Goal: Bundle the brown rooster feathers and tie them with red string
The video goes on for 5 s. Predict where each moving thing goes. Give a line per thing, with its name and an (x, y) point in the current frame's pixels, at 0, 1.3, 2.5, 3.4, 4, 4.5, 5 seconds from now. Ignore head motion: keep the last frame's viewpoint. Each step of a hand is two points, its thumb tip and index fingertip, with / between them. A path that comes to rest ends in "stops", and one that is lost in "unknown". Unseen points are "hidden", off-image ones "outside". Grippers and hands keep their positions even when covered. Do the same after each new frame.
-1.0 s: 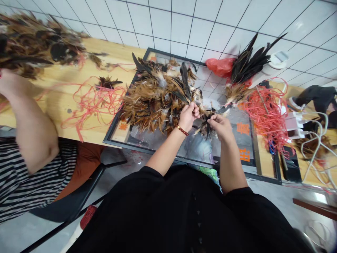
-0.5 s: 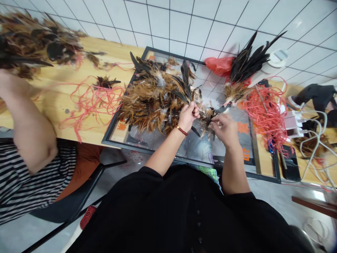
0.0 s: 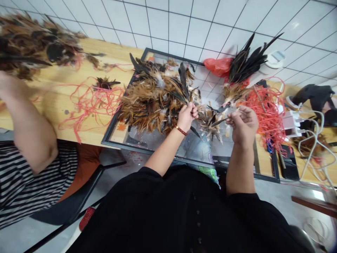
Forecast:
small bundle of brown and black rooster feathers: (184, 88) (227, 105) (228, 107) (195, 130) (199, 133) stops
left hand: (193, 99)/(194, 108) (214, 117)/(210, 125) (212, 118)/(210, 120) (203, 108)/(204, 114) (216, 118)/(212, 125) (210, 117)/(209, 123) (209, 115)/(207, 121)
right hand: (232, 113)/(235, 111) (211, 115)/(214, 118) (214, 107)/(218, 113) (220, 116)/(215, 111) (213, 116)/(208, 117) (228, 111)/(226, 111) unknown

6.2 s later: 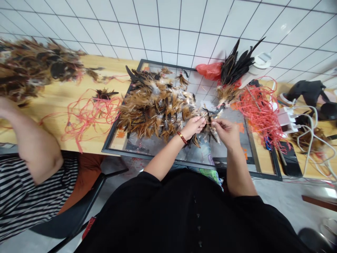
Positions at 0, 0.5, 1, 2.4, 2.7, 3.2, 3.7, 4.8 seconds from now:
small bundle of brown and black rooster feathers: (195, 134) (199, 134) (197, 133) (200, 131) (199, 133) (206, 128) (201, 114) (203, 113)
left hand: (207, 117)/(204, 124) (211, 125)/(210, 131) (203, 121)/(205, 127) (208, 118)/(206, 120) (209, 119)/(206, 123) (216, 115)/(216, 123) (202, 122)/(202, 125) (202, 122)/(204, 120)
right hand: (212, 123)/(209, 123) (212, 120)/(208, 123) (212, 126)/(210, 129) (209, 114)/(211, 118) (208, 119)/(209, 120) (220, 108)/(218, 112) (201, 119)/(203, 121) (205, 119)/(204, 121)

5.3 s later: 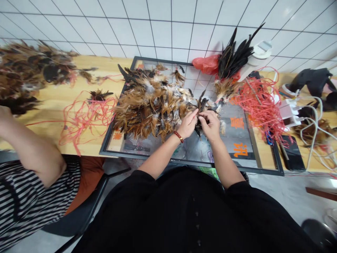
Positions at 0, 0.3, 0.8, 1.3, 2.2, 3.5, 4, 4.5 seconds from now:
small bundle of brown and black rooster feathers: (202, 108) (204, 108) (194, 110) (193, 108) (195, 108) (198, 108) (201, 109) (202, 109)
left hand: (197, 116)/(200, 110) (199, 118)/(202, 112) (201, 119)/(199, 117) (199, 121)/(197, 120) (197, 117)/(200, 118) (198, 117)/(199, 116) (200, 113)/(196, 115) (199, 116)/(199, 119)

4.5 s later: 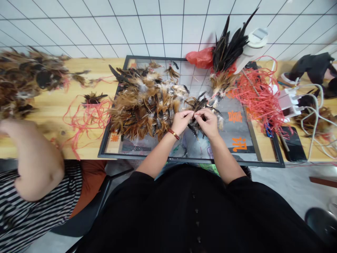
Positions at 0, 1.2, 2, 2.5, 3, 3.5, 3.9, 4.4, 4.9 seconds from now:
small bundle of brown and black rooster feathers: (197, 105) (195, 103) (190, 103) (197, 104) (204, 104) (205, 105) (204, 105) (201, 103) (194, 102)
left hand: (195, 112)/(195, 115) (195, 112)/(197, 112) (199, 118)/(194, 117) (195, 117)/(196, 117) (193, 115)/(193, 120) (196, 112)/(194, 114) (196, 114)/(196, 111) (196, 117)/(195, 115) (194, 114)/(195, 115)
right hand: (195, 115)/(195, 116) (197, 112)/(196, 117) (197, 114)/(192, 111) (195, 114)/(190, 114) (203, 111)/(199, 112) (199, 113)/(197, 114) stops

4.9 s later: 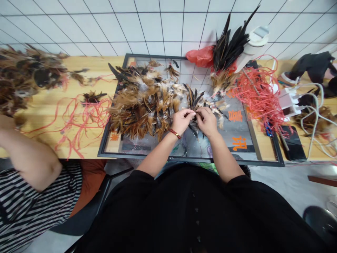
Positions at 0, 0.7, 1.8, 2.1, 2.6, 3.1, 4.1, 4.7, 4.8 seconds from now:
small bundle of brown and black rooster feathers: (194, 101) (197, 102) (193, 103) (193, 103) (197, 104) (198, 104) (201, 102) (201, 104) (202, 104)
left hand: (194, 113)/(195, 114) (196, 117)/(197, 120) (196, 115)/(192, 113) (191, 115)/(194, 113) (193, 112)/(194, 114) (192, 112)/(193, 114) (197, 113)/(195, 112) (191, 106)/(190, 114) (193, 107)/(191, 112)
right hand: (197, 113)/(194, 113) (199, 111)/(198, 115) (199, 113)/(195, 113) (195, 115)/(191, 110) (198, 112)/(195, 113) (194, 114)/(192, 116) (198, 110)/(198, 113) (201, 107)/(201, 112) (201, 107)/(201, 112)

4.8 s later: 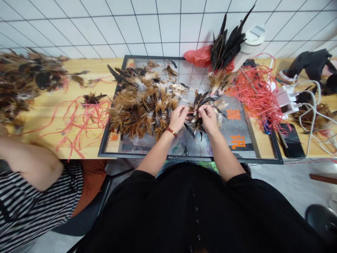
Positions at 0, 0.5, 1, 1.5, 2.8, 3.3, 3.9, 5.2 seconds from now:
small bundle of brown and black rooster feathers: (200, 103) (196, 102) (193, 104) (193, 103) (192, 103) (193, 103) (197, 104) (208, 101)
left hand: (190, 107)/(189, 111) (199, 116)/(194, 121) (195, 110)/(195, 113) (196, 113)/(194, 111) (196, 112)/(190, 113) (197, 116)/(192, 116) (191, 114)/(193, 117) (196, 109)/(194, 113)
right hand: (199, 107)/(199, 111) (196, 109)/(197, 112) (195, 109)/(196, 113) (198, 108)/(198, 112) (194, 114)/(193, 115) (196, 115)/(190, 108) (193, 114)/(188, 112) (206, 109)/(210, 99)

